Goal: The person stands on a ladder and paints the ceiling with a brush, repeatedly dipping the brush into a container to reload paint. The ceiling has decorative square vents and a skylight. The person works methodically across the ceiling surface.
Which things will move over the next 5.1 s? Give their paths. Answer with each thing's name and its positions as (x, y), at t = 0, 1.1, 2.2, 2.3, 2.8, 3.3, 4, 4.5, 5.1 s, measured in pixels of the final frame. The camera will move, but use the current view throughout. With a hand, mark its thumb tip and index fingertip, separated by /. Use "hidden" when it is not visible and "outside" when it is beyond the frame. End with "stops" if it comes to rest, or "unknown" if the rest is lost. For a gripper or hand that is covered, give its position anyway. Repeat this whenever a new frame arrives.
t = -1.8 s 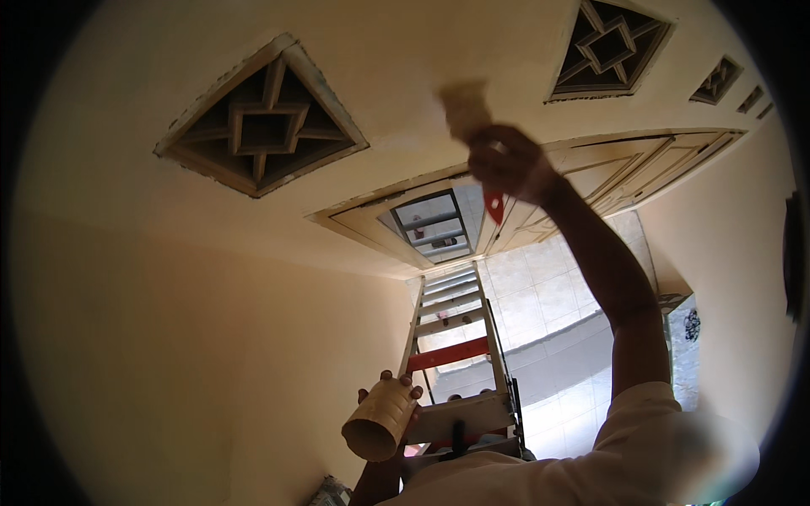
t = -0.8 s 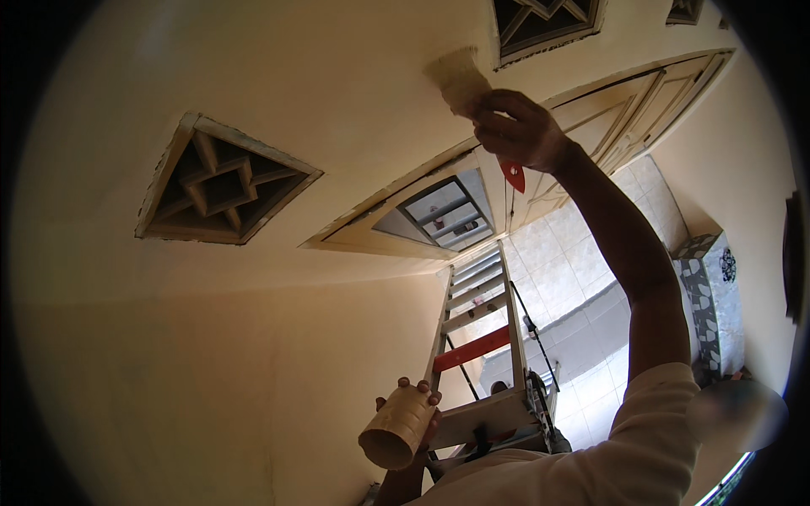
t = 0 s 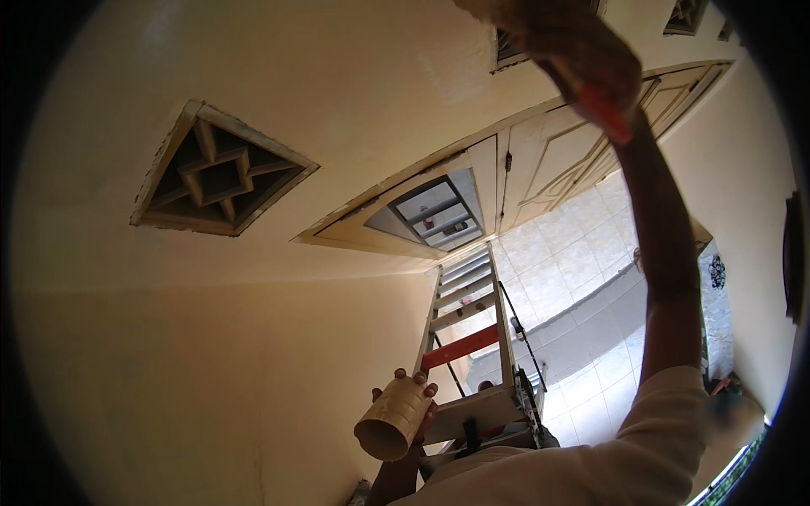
paintbrush with red-tipped handle: (544, 53) (530, 322) outside outside outside (437, 504) (439, 477) (437, 475) (451, 486)
beige plastic paint container: (392, 421) (406, 391) (437, 438) (434, 440) (433, 445) (436, 444) (438, 438) (437, 436) (440, 427)
left hand: (374, 388)/(401, 373) (388, 384)/(409, 361) (395, 433)/(429, 425) (392, 434)/(424, 425) (386, 433)/(411, 423) (385, 434)/(407, 417) (390, 428)/(411, 411) (391, 426)/(413, 410) (392, 419)/(413, 403)
right hand: (529, 59)/(518, 41) (549, 325)/(546, 304) outside outside outside outside/(437, 497) (429, 481)/(436, 467) (430, 479)/(435, 467) (443, 487)/(446, 481)

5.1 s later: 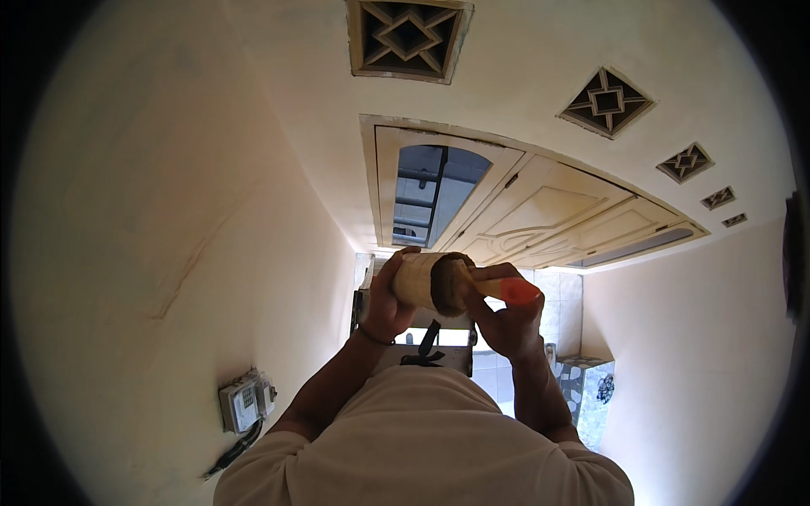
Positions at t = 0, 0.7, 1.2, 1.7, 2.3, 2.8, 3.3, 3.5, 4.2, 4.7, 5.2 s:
paintbrush with red-tipped handle: (475, 286) (500, 273) (520, 255) (559, 215) (608, 168) (605, 168) (606, 159) (606, 158) (602, 152) (593, 149) (583, 144)
beige plastic paint container: (432, 281) (439, 270) (443, 253) (419, 263) (393, 300) stops
left hand: (395, 255)/(419, 251) (405, 242)/(428, 238) (407, 230)/(438, 226) (408, 228)/(439, 228) (388, 265)/(413, 269) stops
right hand: (464, 291)/(474, 277) (494, 273)/(501, 264) (536, 254)/(533, 249) (573, 226)/(570, 218) (612, 167)/(614, 171) (607, 164)/(608, 170) (609, 155)/(610, 161) (607, 150)/(607, 155) (599, 144)/(601, 150) (591, 142)/(594, 150) (584, 138)/(586, 145)

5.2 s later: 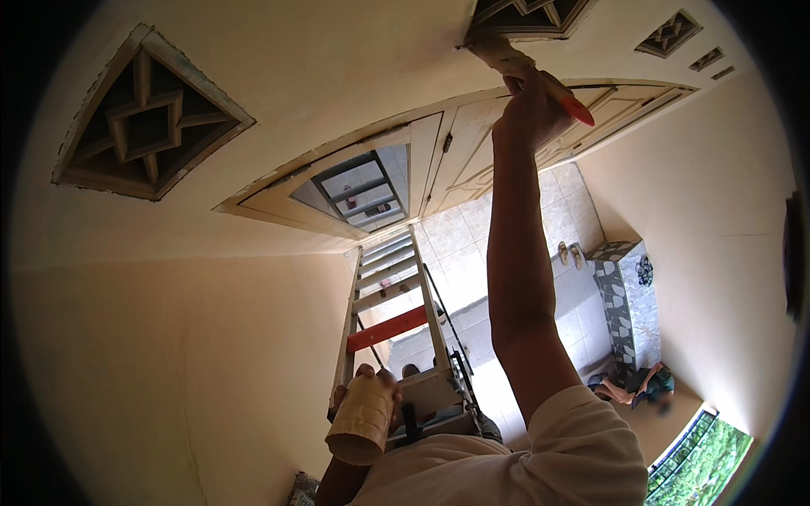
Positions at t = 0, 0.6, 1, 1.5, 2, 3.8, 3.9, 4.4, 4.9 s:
paintbrush with red-tipped handle: (529, 73) (502, 80) (523, 95) (594, 73) (594, 65) (516, 159) (501, 141) (486, 21) (481, 18)
right hand: (526, 63)/(534, 72) (495, 70)/(508, 76) (522, 91)/(531, 90) (596, 65)/(598, 64) (591, 56)/(595, 58) (519, 163)/(522, 149) (499, 144)/(506, 132) (499, 31)/(502, 24) (491, 29)/(491, 21)

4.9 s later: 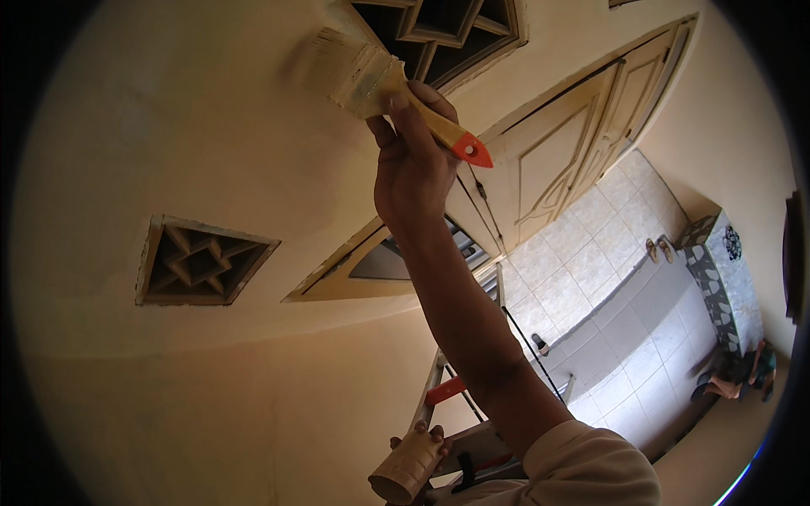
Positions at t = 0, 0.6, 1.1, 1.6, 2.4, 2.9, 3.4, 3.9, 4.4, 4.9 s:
paintbrush with red-tipped handle: (395, 96) (414, 135) (437, 163) (477, 172) (491, 128) (433, 181) (476, 160) (373, 258) (535, 143) (340, 287)
right hand: (405, 104)/(411, 89) (419, 138)/(428, 130) (440, 164)/(449, 157) (483, 171)/(488, 165) (488, 119)/(494, 115) (424, 181)/(432, 173) (469, 164)/(471, 154) (376, 260)/(375, 255) (517, 142)/(524, 134) (349, 290)/(341, 285)

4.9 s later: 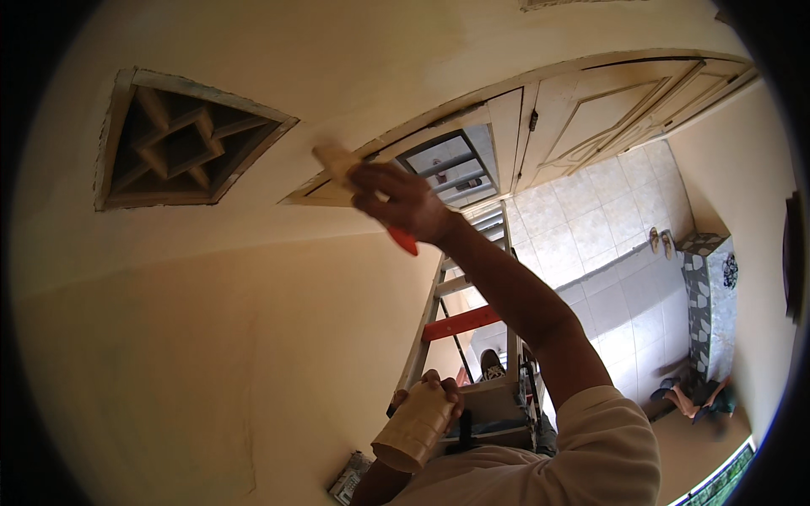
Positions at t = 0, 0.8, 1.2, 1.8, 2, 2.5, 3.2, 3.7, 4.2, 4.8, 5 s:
paintbrush with red-tipped handle: (364, 192) (406, 201) (523, 230) (471, 263) (400, 253) (316, 167) (392, 170) (305, 197) (380, 152) (347, 171) (340, 162)
beige plastic paint container: (414, 426) (416, 429) (390, 413) (344, 373) (350, 372) (353, 363) (350, 362) (359, 366) stops
left hand: (398, 390)/(435, 383) (399, 393)/(436, 385) (358, 377)/(396, 355) (316, 349)/(324, 325) (316, 353)/(325, 328) (324, 352)/(338, 320) (323, 350)/(337, 318) (323, 351)/(340, 318) stops
right hand: (375, 198)/(367, 189) (398, 205)/(403, 195) (558, 223)/(538, 223) (485, 296)/(483, 279) (406, 281)/(412, 271) (320, 180)/(337, 168) (393, 187)/(407, 185) (309, 202)/(321, 206) (384, 156)/(391, 164) (359, 185)/(370, 175) (345, 171)/(358, 159)

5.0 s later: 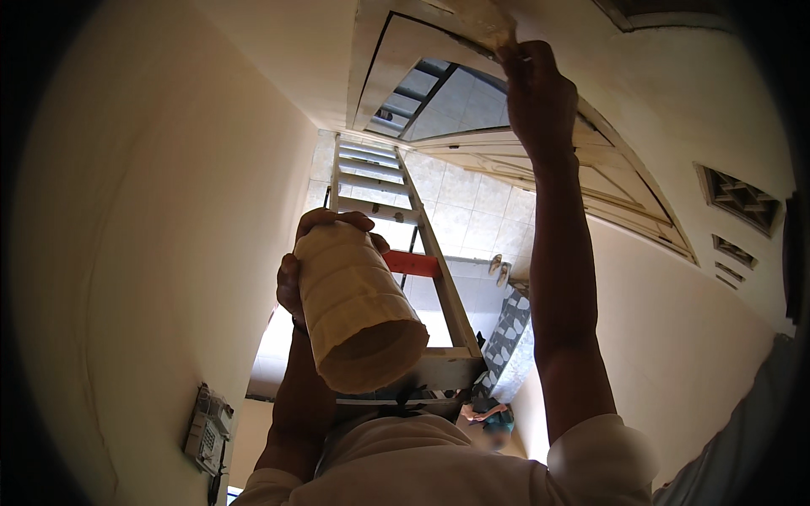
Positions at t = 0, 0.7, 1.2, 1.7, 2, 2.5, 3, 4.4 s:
paintbrush with red-tipped handle: (502, 40) (588, 113) (591, 125) (520, 87) (594, 147) (382, 29) (628, 141) (532, 32)
beige plastic paint container: (357, 307) (358, 306) (356, 307) (327, 325) (315, 360) (297, 379) (297, 387) (310, 400)
left hand: (272, 258)/(327, 206) (275, 256)/(328, 202) (274, 255)/(325, 205) (246, 279)/(292, 227) (243, 310)/(287, 264) (227, 340)/(267, 294) (233, 351)/(267, 309) (236, 366)/(274, 317)
right hand: (505, 55)/(516, 58) (587, 123)/(592, 136) (568, 136)/(567, 127) (511, 111)/(514, 89) (585, 167)/(590, 151) (392, 62)/(406, 30) (619, 147)/(620, 131) (548, 55)/(547, 60)

